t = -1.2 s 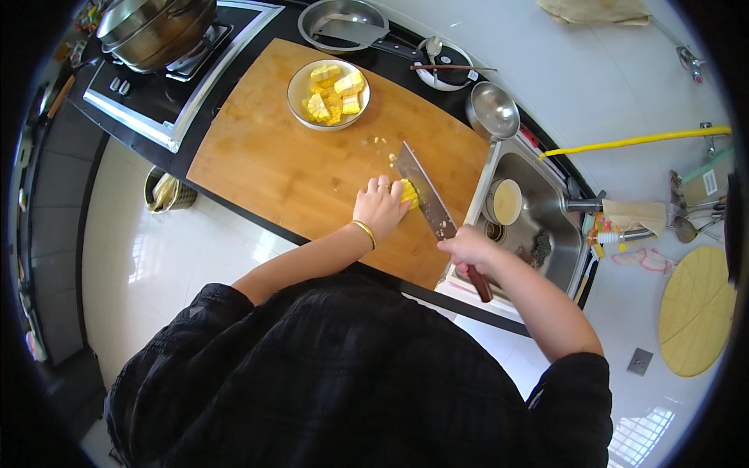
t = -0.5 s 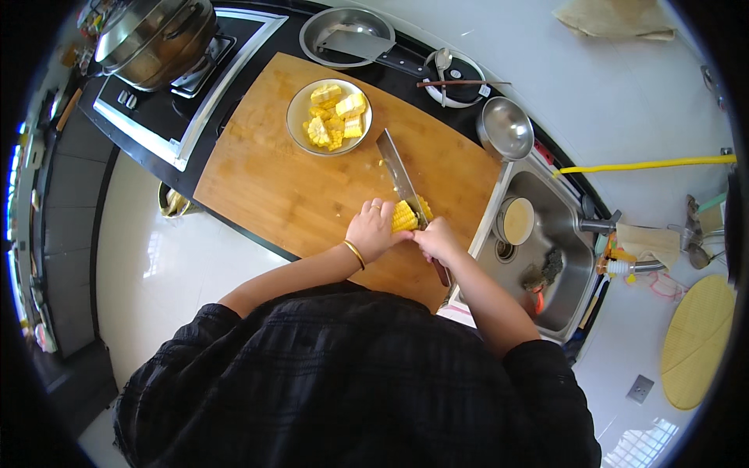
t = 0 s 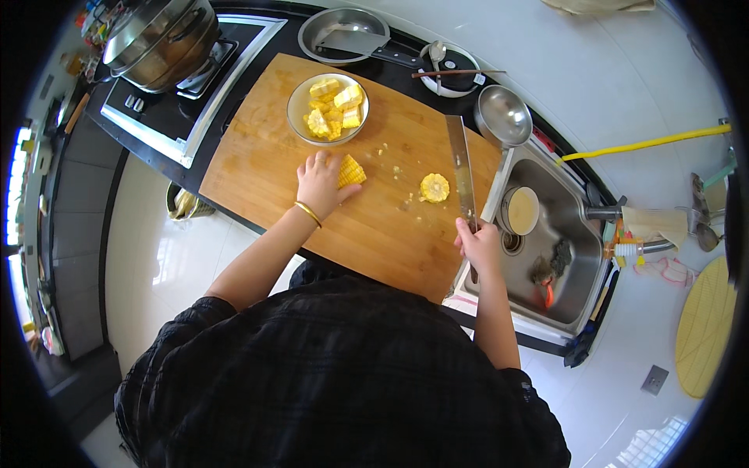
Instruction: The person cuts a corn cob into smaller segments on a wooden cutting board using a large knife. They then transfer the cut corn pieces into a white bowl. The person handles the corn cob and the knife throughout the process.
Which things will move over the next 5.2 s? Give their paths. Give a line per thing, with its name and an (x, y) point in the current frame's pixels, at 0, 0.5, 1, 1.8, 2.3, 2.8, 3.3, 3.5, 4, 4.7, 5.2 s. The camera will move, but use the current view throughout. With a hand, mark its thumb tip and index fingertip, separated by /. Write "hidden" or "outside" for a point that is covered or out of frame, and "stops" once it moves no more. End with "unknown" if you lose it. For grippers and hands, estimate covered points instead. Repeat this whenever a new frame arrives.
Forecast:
cleaver with wooden handle: (465, 187) (470, 222) (440, 227) (446, 224) (444, 225) (438, 222) (442, 221) (446, 222) (443, 218) (425, 224) (440, 206)
round corn slice: (434, 187) (431, 208) (424, 217) (424, 217) (424, 217) (424, 217) (424, 217) (424, 217) (424, 217) (424, 217) (419, 208)
left hand: (360, 186)/(343, 158) (430, 217)/(424, 189) (466, 177)/(454, 159) (459, 183)/(447, 172) (450, 187)/(436, 177) (444, 184)/(432, 175) (436, 178)/(428, 154) (444, 180)/(436, 153) (440, 177)/(432, 152) (431, 182)/(427, 152) (423, 217)/(414, 188)
right hand: (456, 218)/(459, 235) (466, 249)/(466, 262) (451, 250)/(457, 261) (455, 240)/(466, 251) (457, 239)/(466, 247) (451, 236)/(461, 242) (448, 237)/(461, 238) (451, 238)/(463, 240) (451, 238)/(463, 234) (436, 246)/(447, 246) (439, 230)/(456, 245)

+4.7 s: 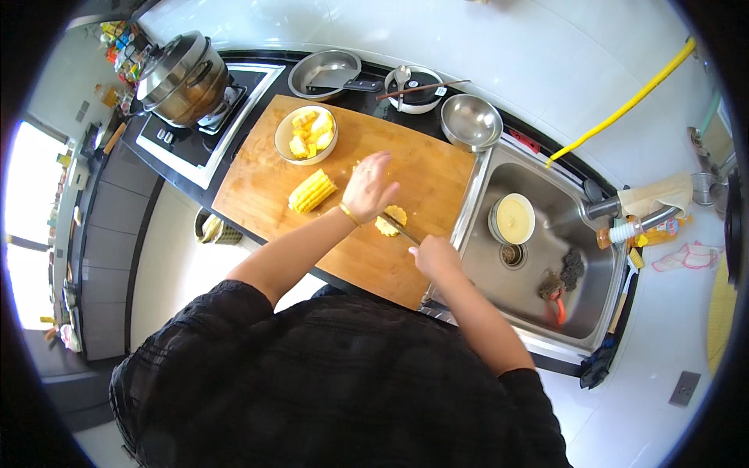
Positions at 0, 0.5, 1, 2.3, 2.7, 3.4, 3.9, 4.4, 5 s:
cleaver with wooden handle: (399, 229) (416, 213) (447, 209) (411, 202) (401, 199) stops
large corn cob section: (312, 192) (312, 192) (312, 192) (312, 192) (312, 192) (325, 190) (373, 210) (442, 239) (358, 180)
round corn slice: (391, 220) (395, 216) (410, 209) hidden hidden hidden hidden hidden hidden
white bowl of corn pieces: (307, 135) (307, 135) (307, 135) (321, 135) (282, 138) (260, 198) (272, 195) (269, 208) (196, 297)
left hand: (395, 186)/(387, 158) (402, 226)/(391, 199) (405, 222)/(416, 192) (305, 149)/(309, 148) (268, 160)/(271, 150) (245, 216)/(249, 206) (263, 217)/(268, 205) (262, 237)/(265, 223) (202, 323)/(200, 311)
right hand: (413, 252)/(427, 254) (417, 238)/(437, 252) (441, 231)/(448, 249) (413, 237)/(431, 227) (342, 197)/(375, 197) (322, 202)/(333, 175) (363, 221)/(396, 193) (426, 242)/(468, 216) (348, 185)/(372, 157)

